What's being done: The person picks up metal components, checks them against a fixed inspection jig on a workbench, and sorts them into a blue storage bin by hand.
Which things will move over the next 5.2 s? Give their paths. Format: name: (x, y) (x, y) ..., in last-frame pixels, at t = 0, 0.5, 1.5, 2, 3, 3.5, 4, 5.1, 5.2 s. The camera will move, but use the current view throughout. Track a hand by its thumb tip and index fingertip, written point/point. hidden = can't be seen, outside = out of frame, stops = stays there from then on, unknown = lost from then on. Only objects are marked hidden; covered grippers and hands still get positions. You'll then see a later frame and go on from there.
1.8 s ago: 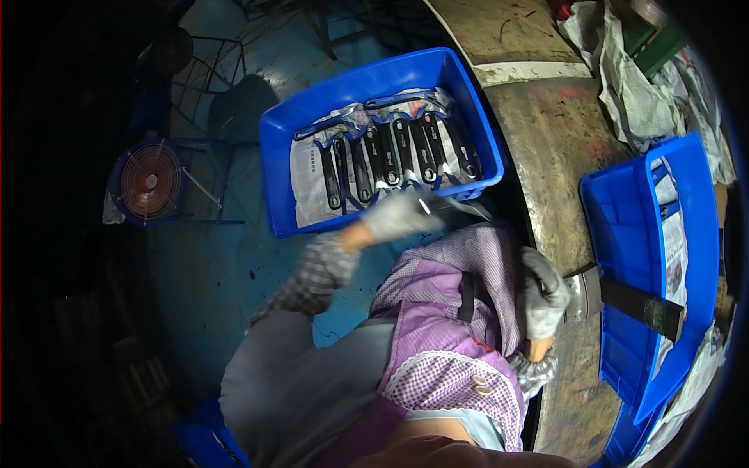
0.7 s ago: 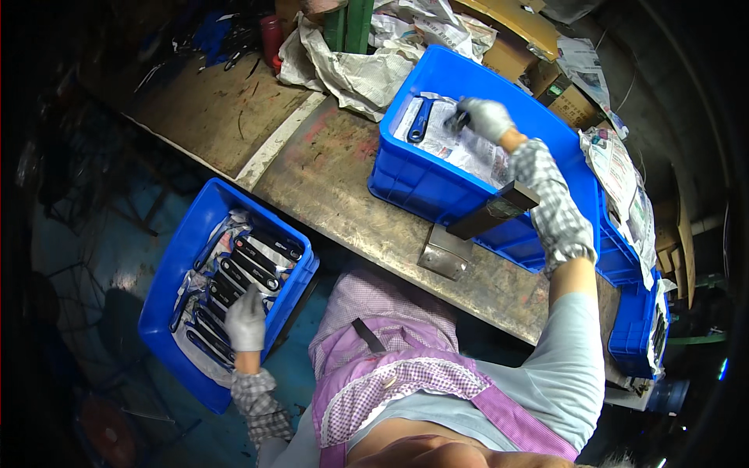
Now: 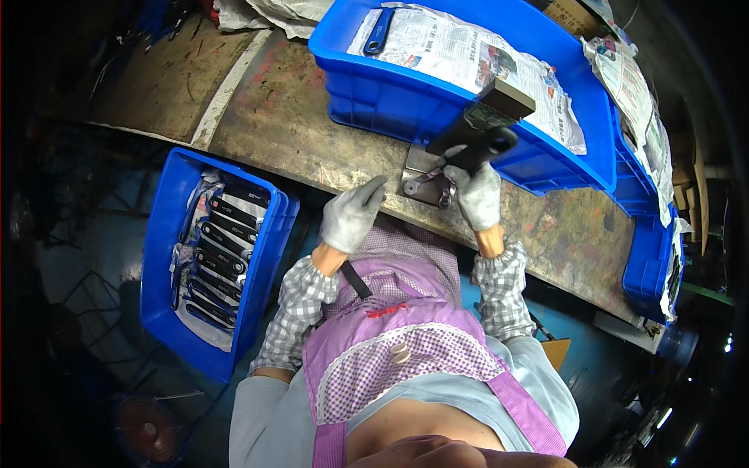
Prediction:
black and blue metal crank arm: (468, 157) (453, 146) (198, 320) hidden hidden hidden hidden (195, 340) (195, 340)
black and blue metal crank arm: (379, 30) (379, 30) (379, 30) (379, 30) outside (270, 112) (292, 116) stops
newspaper sheet: (470, 64) (470, 64) (470, 64) (470, 64) (472, 66) (468, 66) (483, 38) (125, 154) (137, 203)
left hand: (381, 196)/(384, 188) (424, 191)/(400, 186) (201, 306)/(194, 313) (269, 104)/(262, 88) outside (277, 122)/(265, 116) (393, 46)/outside (101, 297)/(91, 259) (135, 325)/(131, 298)
right hand: (450, 168)/(450, 154) (442, 191)/(453, 172) (402, 234)/(386, 226) (469, 190)/(462, 183) (491, 130)/(485, 121) (479, 137)/(475, 120) (524, 65)/(516, 46) (193, 160)/(172, 167) (194, 211)/(185, 218)

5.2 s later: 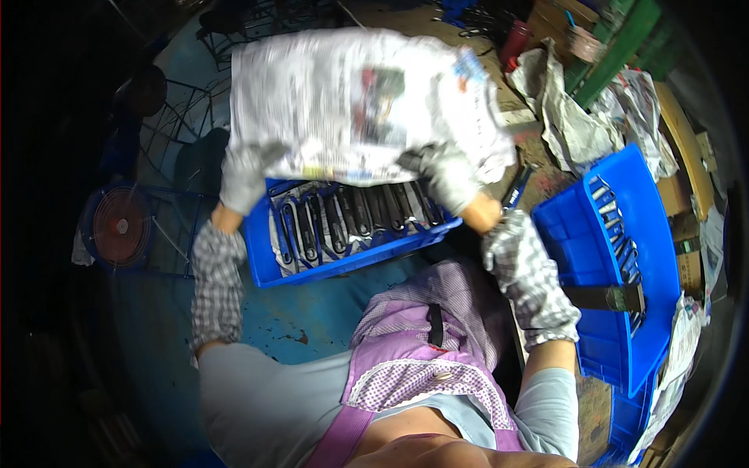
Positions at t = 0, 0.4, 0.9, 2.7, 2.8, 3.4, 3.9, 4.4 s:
newspaper sheet: (369, 108) (348, 200) (353, 210) (349, 200) stops
left hand: (255, 166)/(279, 149) (308, 257)/(319, 242) (318, 210)/(309, 191) (313, 200)/(303, 184) (313, 200)/(303, 184) (307, 189)/(292, 181) stops
right hand: (417, 169)/(403, 164) (393, 222)/(385, 222) (401, 245)/(405, 238) (389, 219)/(381, 214) (389, 224)/(377, 220) (379, 201)/(375, 197) (382, 181)/(387, 163) (383, 166)/(386, 142)

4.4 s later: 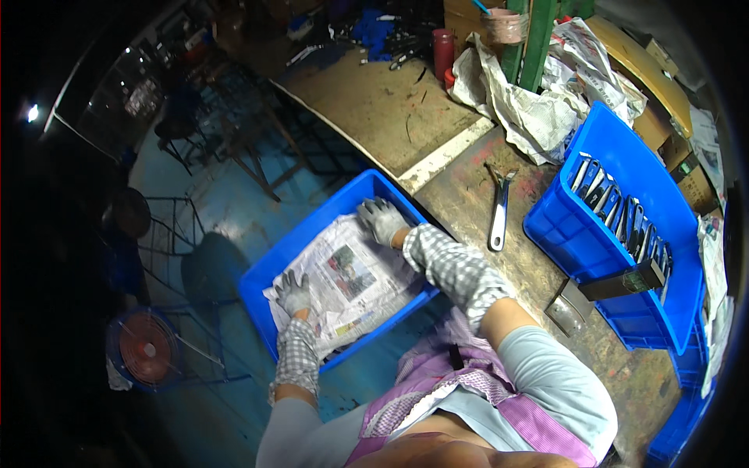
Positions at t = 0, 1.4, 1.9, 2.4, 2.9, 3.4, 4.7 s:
black and blue metal crank arm: (500, 212) (600, 307) (591, 289) (360, 277) (290, 271) hidden (290, 274)
black and blue metal crank arm: hidden (655, 250) (655, 250) (655, 250) (655, 250) (655, 250) (607, 306)
left hand: (306, 278)/(291, 270) (433, 272)/(436, 261) (554, 313)/(538, 304) (374, 287)/(366, 270) (304, 270)/(298, 256) (306, 277)/(295, 267) (531, 306)/(536, 298)
right hand: (368, 233)/(362, 210) (583, 309)/(587, 300) (572, 322)/(587, 306) (411, 284)/(404, 270) (398, 288)/(395, 279) (444, 325)/(438, 312) (578, 307)/(582, 300)

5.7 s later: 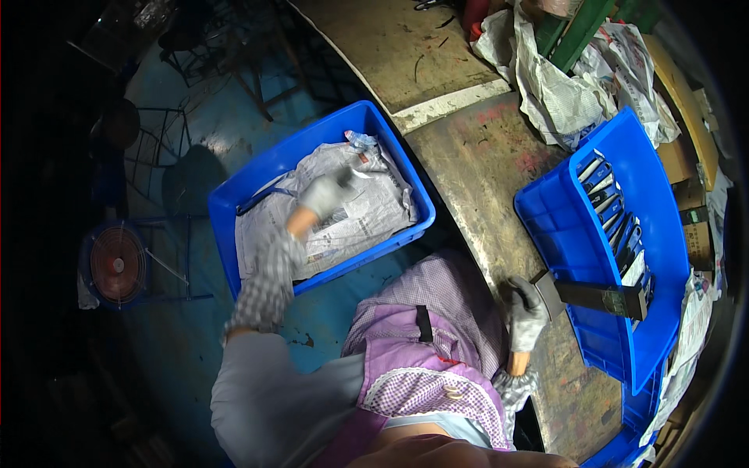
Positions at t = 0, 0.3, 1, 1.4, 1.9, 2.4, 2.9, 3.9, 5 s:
black and blue metal crank arm: (341, 177) (321, 152) (317, 161) stops
black and blue metal crank arm: hidden hidden (617, 230) (662, 351) (568, 300) (563, 292) (453, 257) (405, 190) (405, 190)
black and blue metal crank arm: (627, 242) (627, 242) (627, 242) (627, 242) (627, 242) (627, 242) (628, 245) (631, 251) (574, 388)
left hand: (362, 189)/(360, 171) (334, 161)/(331, 148) (494, 253)/(503, 239) (501, 306)/(519, 294) (514, 281)/(520, 271) (525, 306)/(512, 286) (454, 263)/(444, 274) (458, 225)/(456, 229) (541, 400)/(540, 394)
right hand: (511, 292)/(511, 279) (529, 335)/(527, 329) (602, 234)/(616, 238) (652, 333)/(649, 331) (552, 299)/(559, 294) (548, 315)/(563, 305) (509, 292)/(506, 277) (627, 246)/(622, 241) (555, 362)/(557, 356)

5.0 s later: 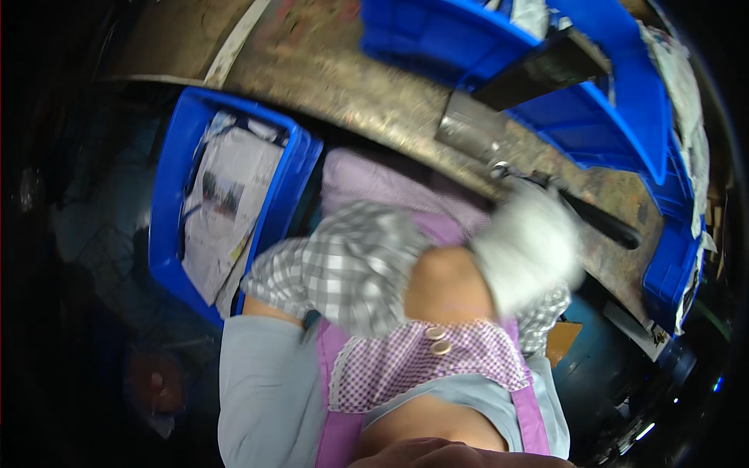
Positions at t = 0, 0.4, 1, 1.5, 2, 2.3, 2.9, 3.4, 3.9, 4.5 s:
black and blue metal crank arm: (579, 208) (548, 174) (511, 106) (503, 94) (233, 152) (252, 149) stops
black and blue metal crank arm: hidden hidden hidden hidden hidden hidden (601, 75) (641, 79) (518, 117) (492, 100)
left hand: (541, 245)/(537, 237) (532, 336)/(531, 321) (443, 137)/(421, 129) (456, 136)/(436, 130) (240, 163)/(235, 154) (268, 159)/(270, 147) (272, 118)/(271, 109) (459, 155)/(462, 120) (424, 135)/(426, 122) (455, 144)/(429, 136)
right hand: (539, 186)/(538, 177) (499, 176)/(510, 154) (483, 120)/(491, 107) (485, 130)/(488, 118) (485, 143)/(477, 131) (483, 173)/(472, 162) (576, 56)/(594, 58) (634, 73)/(632, 84) (484, 123)/(487, 116) (488, 140)/(497, 119)

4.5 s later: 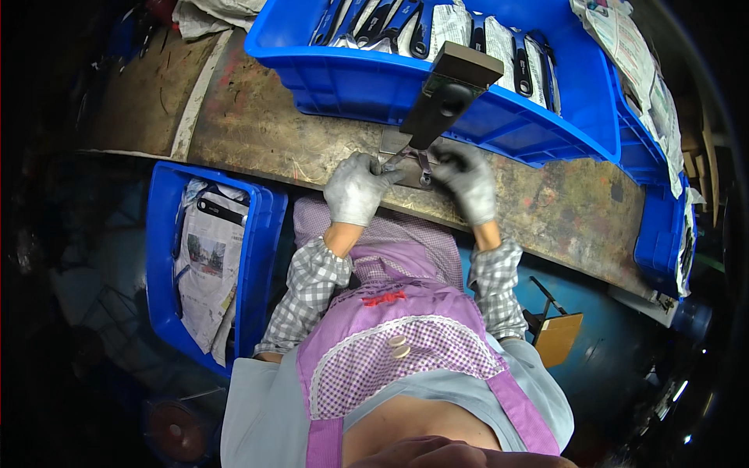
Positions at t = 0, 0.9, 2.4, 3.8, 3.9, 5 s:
black and blue metal crank arm: (428, 124) (232, 223) (220, 229) stops
black and blue metal crank arm: (521, 64) hidden (542, 150) (211, 242) (215, 242) (204, 267)
black and blue metal crank arm: (548, 74) (548, 74) (548, 74) hidden hidden (553, 42)
left hand: (401, 176)/(375, 174) (224, 230)/(217, 228) (378, 195)/(380, 183) (236, 250)/(238, 243) (237, 250)/(236, 240) (390, 200)/(393, 183)
right hand: (429, 165)/(435, 143) (411, 200)/(397, 196) (510, 134)/(511, 131) (402, 203)/(390, 198) (415, 206)/(404, 199) (544, 48)/(561, 51)

